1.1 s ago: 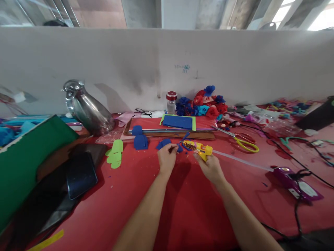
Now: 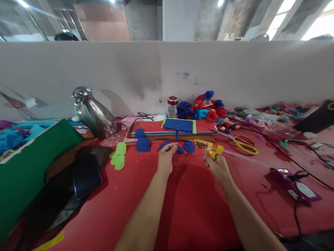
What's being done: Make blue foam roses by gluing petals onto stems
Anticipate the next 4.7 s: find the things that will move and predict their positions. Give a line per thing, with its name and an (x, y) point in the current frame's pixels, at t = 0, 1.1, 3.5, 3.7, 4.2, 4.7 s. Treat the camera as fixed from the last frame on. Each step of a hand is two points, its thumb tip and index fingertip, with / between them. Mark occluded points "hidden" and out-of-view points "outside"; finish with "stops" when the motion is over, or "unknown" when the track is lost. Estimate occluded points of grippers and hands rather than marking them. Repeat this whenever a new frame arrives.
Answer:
yellow hot glue gun: (210, 149) (224, 149) (224, 154) stops
thin stem with blue rolled bud: (176, 137) (167, 134) (163, 134) (158, 134) (159, 134) (161, 138)
left hand: (178, 145)/(176, 144) (170, 142)/(169, 142) (162, 144)/(162, 145) (156, 146)/(158, 145) (160, 144)/(161, 145) (170, 145)/(168, 146)
right hand: (204, 151)/(204, 161) (218, 151)/(221, 157) (219, 154)/(223, 152) (173, 147)/(175, 146) (173, 145)/(173, 146) unknown

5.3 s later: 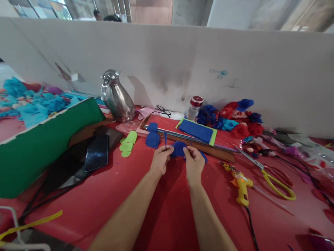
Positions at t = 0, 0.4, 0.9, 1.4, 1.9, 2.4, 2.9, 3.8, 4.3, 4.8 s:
yellow hot glue gun: (241, 183) (241, 183) (241, 183) (241, 183) (241, 183) (241, 183) (241, 183) (245, 187) (245, 200) (227, 199)
thin stem with blue rolled bud: (165, 140) (166, 139) (173, 142) (168, 140) (165, 139) (163, 139) (182, 148) (198, 166) (206, 167) (206, 167)
blue foam petal: (180, 149) (186, 149) (182, 148) (180, 150) (178, 149) (180, 150) (189, 164) (200, 180) stops
left hand: (176, 148)/(172, 149) (173, 147)/(171, 147) (179, 148)/(179, 148) (178, 145)/(175, 150) (175, 146)/(174, 148) (169, 146)/(168, 141) (191, 160)/(187, 159) (199, 176)/(198, 173) stops
right hand: (185, 147)/(185, 147) (190, 147)/(191, 147) (185, 149)/(188, 145) (182, 150)/(185, 145) (181, 151)/(185, 145) (183, 150)/(185, 149) (194, 164)/(194, 157) (239, 193)/(241, 194) (234, 204)/(236, 206) (222, 206)/(224, 214)

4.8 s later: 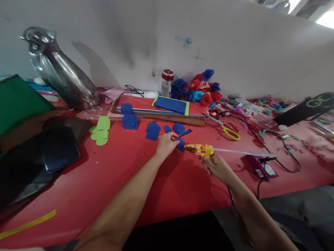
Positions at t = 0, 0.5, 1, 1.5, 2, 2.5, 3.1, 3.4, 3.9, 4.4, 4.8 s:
yellow hot glue gun: (202, 150) (202, 149) (204, 146) (205, 149) (203, 150) (210, 147) (211, 136) (206, 133) (212, 134) stops
thin stem with blue rolled bud: (185, 134) (185, 134) (186, 136) (187, 135) (187, 135) (186, 135) (172, 127) (162, 120) (173, 131) (171, 125) (169, 118)
blue foam petal: (181, 145) (181, 144) (182, 146) (182, 146) (181, 145) (183, 145) (178, 128) (171, 130) (176, 140) (179, 134) (183, 125)
left hand: (179, 142)/(179, 139) (179, 142)/(179, 139) (178, 144)/(179, 140) (178, 144)/(180, 140) (179, 144)/(179, 141) (179, 144)/(179, 140) (177, 133)/(175, 133) (170, 125)/(168, 128) (175, 134)/(174, 133) (173, 132)/(171, 130) (169, 125)/(168, 130)
right hand: (200, 156)/(202, 162) (199, 156)/(203, 161) (200, 151)/(207, 160) (201, 155)/(208, 165) (200, 156)/(207, 164) (205, 152)/(208, 162) (211, 142)/(211, 139) (210, 138)/(209, 131) (173, 133)/(173, 137) (179, 130)/(178, 133) (189, 120)/(187, 123)

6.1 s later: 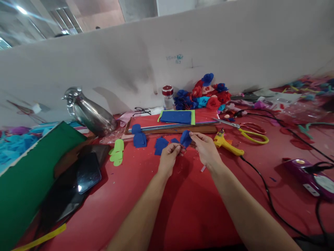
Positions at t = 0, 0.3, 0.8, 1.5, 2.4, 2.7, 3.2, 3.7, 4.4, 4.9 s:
right hand: (190, 133)/(188, 136) (190, 133)/(187, 136) (190, 133)/(188, 136) (191, 132)/(188, 136) (183, 144)/(184, 142) (182, 145)/(182, 143) (182, 145)/(182, 142) (190, 136)/(190, 132) (188, 139)/(188, 135) (188, 139)/(188, 135)

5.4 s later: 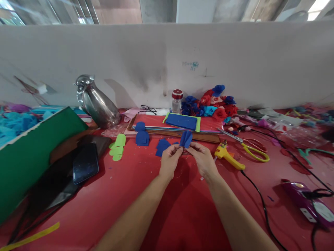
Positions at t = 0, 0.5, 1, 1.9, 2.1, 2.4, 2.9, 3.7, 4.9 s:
thin stem with blue rolled bud: (185, 139) (185, 139) (186, 140) (184, 140) (184, 140) (184, 141) (184, 142) (180, 141) (178, 142)
blue foam petal: (186, 139) (185, 139) (186, 140) (184, 140) (184, 140) (184, 141) (184, 142) (180, 141) (178, 142)
right hand: (185, 147)/(185, 145) (185, 146)/(185, 145) (186, 146)/(186, 146) (185, 146)/(186, 147) (184, 147)/(185, 148) (185, 147)/(185, 149) (186, 147)/(185, 150) (184, 147)/(181, 145) (181, 154)/(177, 143)

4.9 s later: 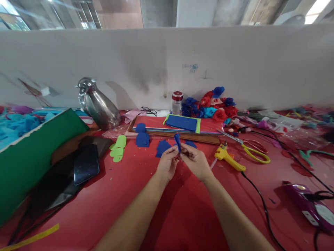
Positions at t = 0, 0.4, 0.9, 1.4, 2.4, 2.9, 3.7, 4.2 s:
thin stem with blue rolled bud: (178, 143) (179, 142) (180, 141) (179, 141) (177, 142) (181, 139) (180, 139) (152, 133)
blue foam petal: (178, 143) (179, 142) (180, 141) (179, 141) (177, 142) (181, 139) (180, 139) (152, 133)
left hand: (181, 150)/(179, 149) (182, 148)/(181, 148) (182, 148)/(182, 149) (182, 148)/(184, 150) (182, 149)/(182, 149) (183, 149)/(182, 145) (184, 149)/(182, 148) (157, 138)/(156, 142)
right hand: (181, 155)/(177, 145) (181, 155)/(178, 144) (181, 153)/(178, 145) (181, 153)/(179, 144) (181, 153)/(179, 143) (183, 151)/(183, 141) (182, 153)/(183, 142) (185, 151)/(183, 147)

